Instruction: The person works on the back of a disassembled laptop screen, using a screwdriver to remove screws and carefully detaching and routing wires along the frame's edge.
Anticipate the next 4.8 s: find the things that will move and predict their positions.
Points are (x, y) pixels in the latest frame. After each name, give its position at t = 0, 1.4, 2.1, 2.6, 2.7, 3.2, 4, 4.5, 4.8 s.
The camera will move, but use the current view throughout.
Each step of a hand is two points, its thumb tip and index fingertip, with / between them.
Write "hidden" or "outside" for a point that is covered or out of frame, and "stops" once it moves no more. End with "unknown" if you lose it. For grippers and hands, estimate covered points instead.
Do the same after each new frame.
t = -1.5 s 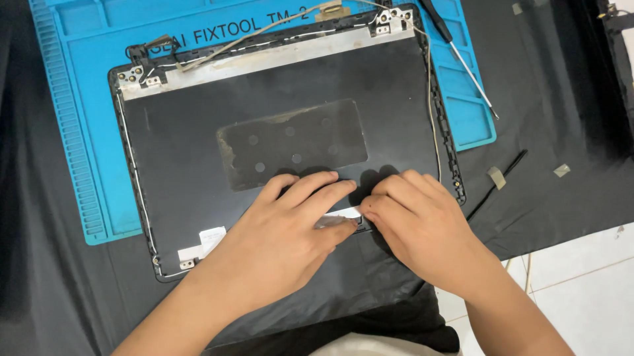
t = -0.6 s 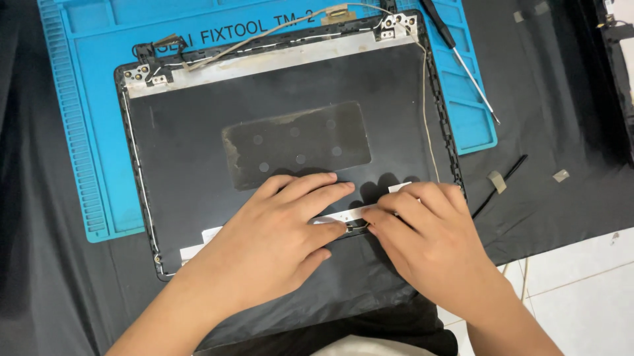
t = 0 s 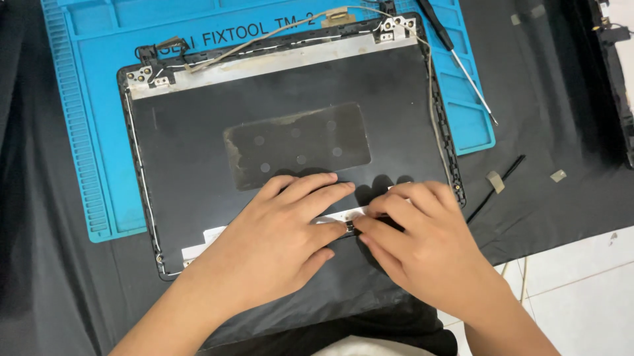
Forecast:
grey display cable: (429, 53) (429, 53) (417, 34) outside outside (371, 16) (356, 13) (368, 4) outside
left hand: (329, 256)/(337, 233) (337, 258)/(359, 228) (343, 264)/(363, 229) (341, 260)/(359, 226) (340, 260)/(358, 226) (339, 262)/(363, 216) (343, 262)/(357, 216) (340, 254)/(341, 223) (340, 255)/(343, 229)

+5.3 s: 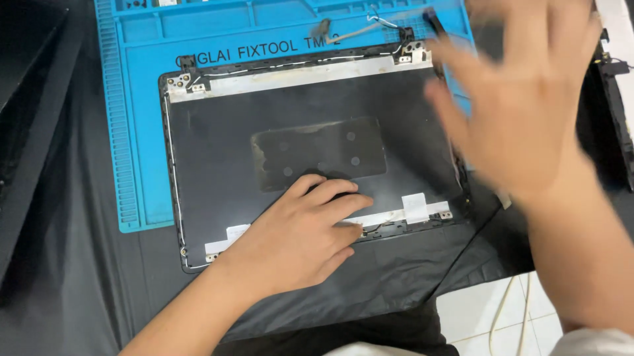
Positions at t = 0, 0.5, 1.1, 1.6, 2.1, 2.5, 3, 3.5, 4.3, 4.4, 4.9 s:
grey display cable: (421, 12) (543, 62) (543, 62) (516, 74) (534, 74) (531, 99) (412, 109) (456, 83) (431, 118) (437, 113) (452, 41)
left hand: (349, 257)/(348, 241) (346, 258)/(347, 241) (345, 252)/(348, 239) (345, 252)/(348, 239) (360, 237)/(354, 227) (323, 190)/(319, 189) (231, 130)/(237, 131) (255, 138)/(252, 133) (405, 181)/(418, 89) (392, 143)/(394, 125) (409, 25)/(427, 45)
right hand: (440, 82)/(441, 48) (374, 244)/(370, 235) (382, 241)/(369, 226) (390, 237)/(377, 221) (371, 230)/(372, 220) (433, 172)/(431, 160) (413, 117)/(403, 104) (459, 71)/(462, 51) (426, 114)/(423, 101) (450, 102)/(447, 101) (488, 130)/(442, 60)

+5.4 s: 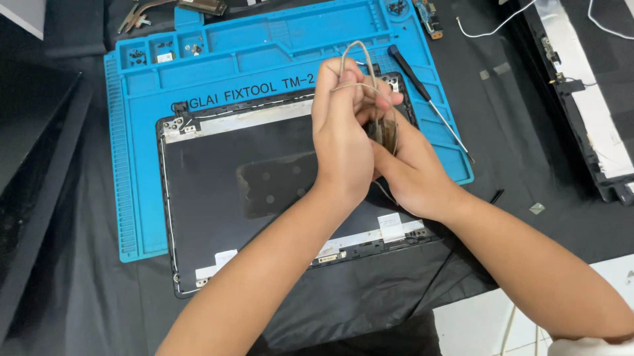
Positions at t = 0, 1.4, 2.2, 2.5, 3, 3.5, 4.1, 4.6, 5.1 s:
grey display cable: (372, 91) outside outside outside hidden hidden hidden hidden hidden
thin black antenna wire: (400, 147) (400, 147) (400, 147) (400, 147) (400, 147) (400, 147) (367, 68) (367, 64) (362, 65)
left hand: (348, 72)/(361, 80) outside outside (193, 124)/(182, 104) (347, 98)/(344, 85) (346, 105)/(359, 81) (359, 114)/(373, 89) (359, 116)/(371, 90) (359, 115)/(360, 83)
right hand: (365, 142)/(353, 113) (344, 176)/(332, 151) (339, 181)/(328, 154) (356, 145)/(355, 133) (399, 104)/(401, 91) (396, 94)/(397, 85) (378, 61)/(375, 51) (378, 63)/(381, 62) (373, 61)/(376, 57)

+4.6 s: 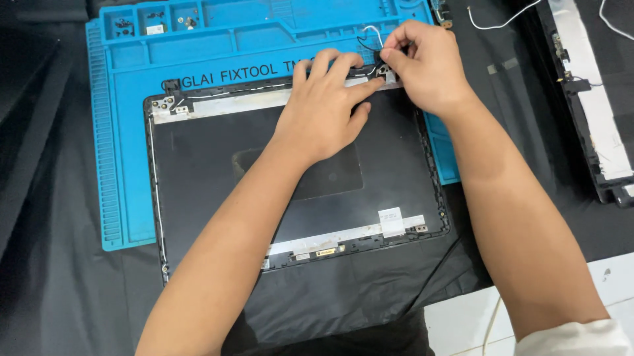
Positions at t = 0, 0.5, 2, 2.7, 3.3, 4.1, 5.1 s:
thin black antenna wire: (382, 52) (380, 51) (380, 59) (374, 62) (394, 46) (413, 48) (413, 45)
left hand: (363, 109)/(378, 82) (364, 108)/(366, 74) (358, 115)/(374, 71) (356, 121)/(372, 79) (361, 122)/(371, 65) (371, 114)/(380, 73) (371, 19)/(340, 8)
right hand: (384, 55)/(388, 53) (380, 51)/(383, 47) (386, 64)/(374, 50) (375, 67)/(373, 50) (393, 39)/(392, 43) (424, 12)/(413, 30) (408, 27)/(403, 34)

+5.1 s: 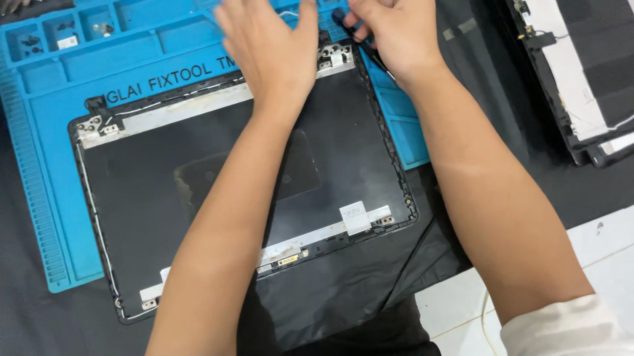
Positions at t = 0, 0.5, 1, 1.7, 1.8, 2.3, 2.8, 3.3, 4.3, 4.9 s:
thin black antenna wire: (355, 22) (355, 34) (368, 45) (372, 116) (371, 116) (376, 113) (375, 110) (371, 113) (372, 110) (394, 128)
left hand: outside (367, 114)/(371, 109) (360, 106)/(365, 107) (363, 103)/(366, 101) (362, 106)/(364, 103) (361, 123)/(369, 84) (382, 204)/(379, 162) (385, 204)/(384, 160) (382, 208)/(393, 178) (384, 207)/(394, 181)
right hand: outside/(351, 7) outside/(349, 6) (375, 19)/(370, 22) (373, 127)/(381, 115) (374, 125)/(380, 119) (381, 117)/(383, 118) (379, 116)/(382, 112) (373, 120)/(377, 118) (380, 110)/(378, 112) (402, 171)/(397, 162)

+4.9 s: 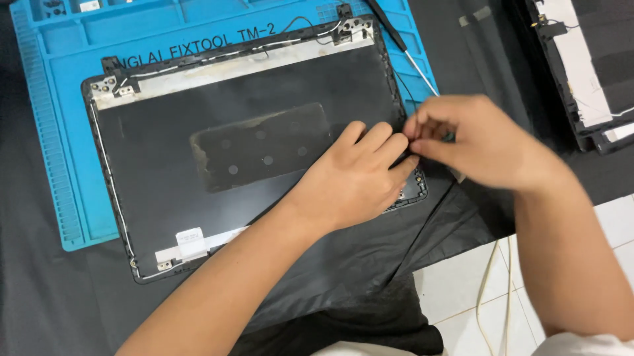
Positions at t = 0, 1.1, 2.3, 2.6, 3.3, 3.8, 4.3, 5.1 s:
thin black antenna wire: (410, 103) (420, 138) (442, 130) (445, 126) (434, 143) (428, 163) (436, 164) (413, 195)
left hand: (397, 182)/(409, 156) (400, 193)/(399, 174) (398, 202)/(404, 180) (397, 201)/(405, 175) (396, 200)/(398, 181) (393, 196)/(400, 177) (393, 196)/(401, 177) (387, 214)/(379, 196)
right hand: (415, 148)/(411, 138) (417, 156)/(418, 151) (432, 143)/(433, 144) (434, 138)/(432, 137) (422, 160)/(424, 154) (426, 165)/(425, 160) (431, 165)/(430, 159) (422, 202)/(421, 183)

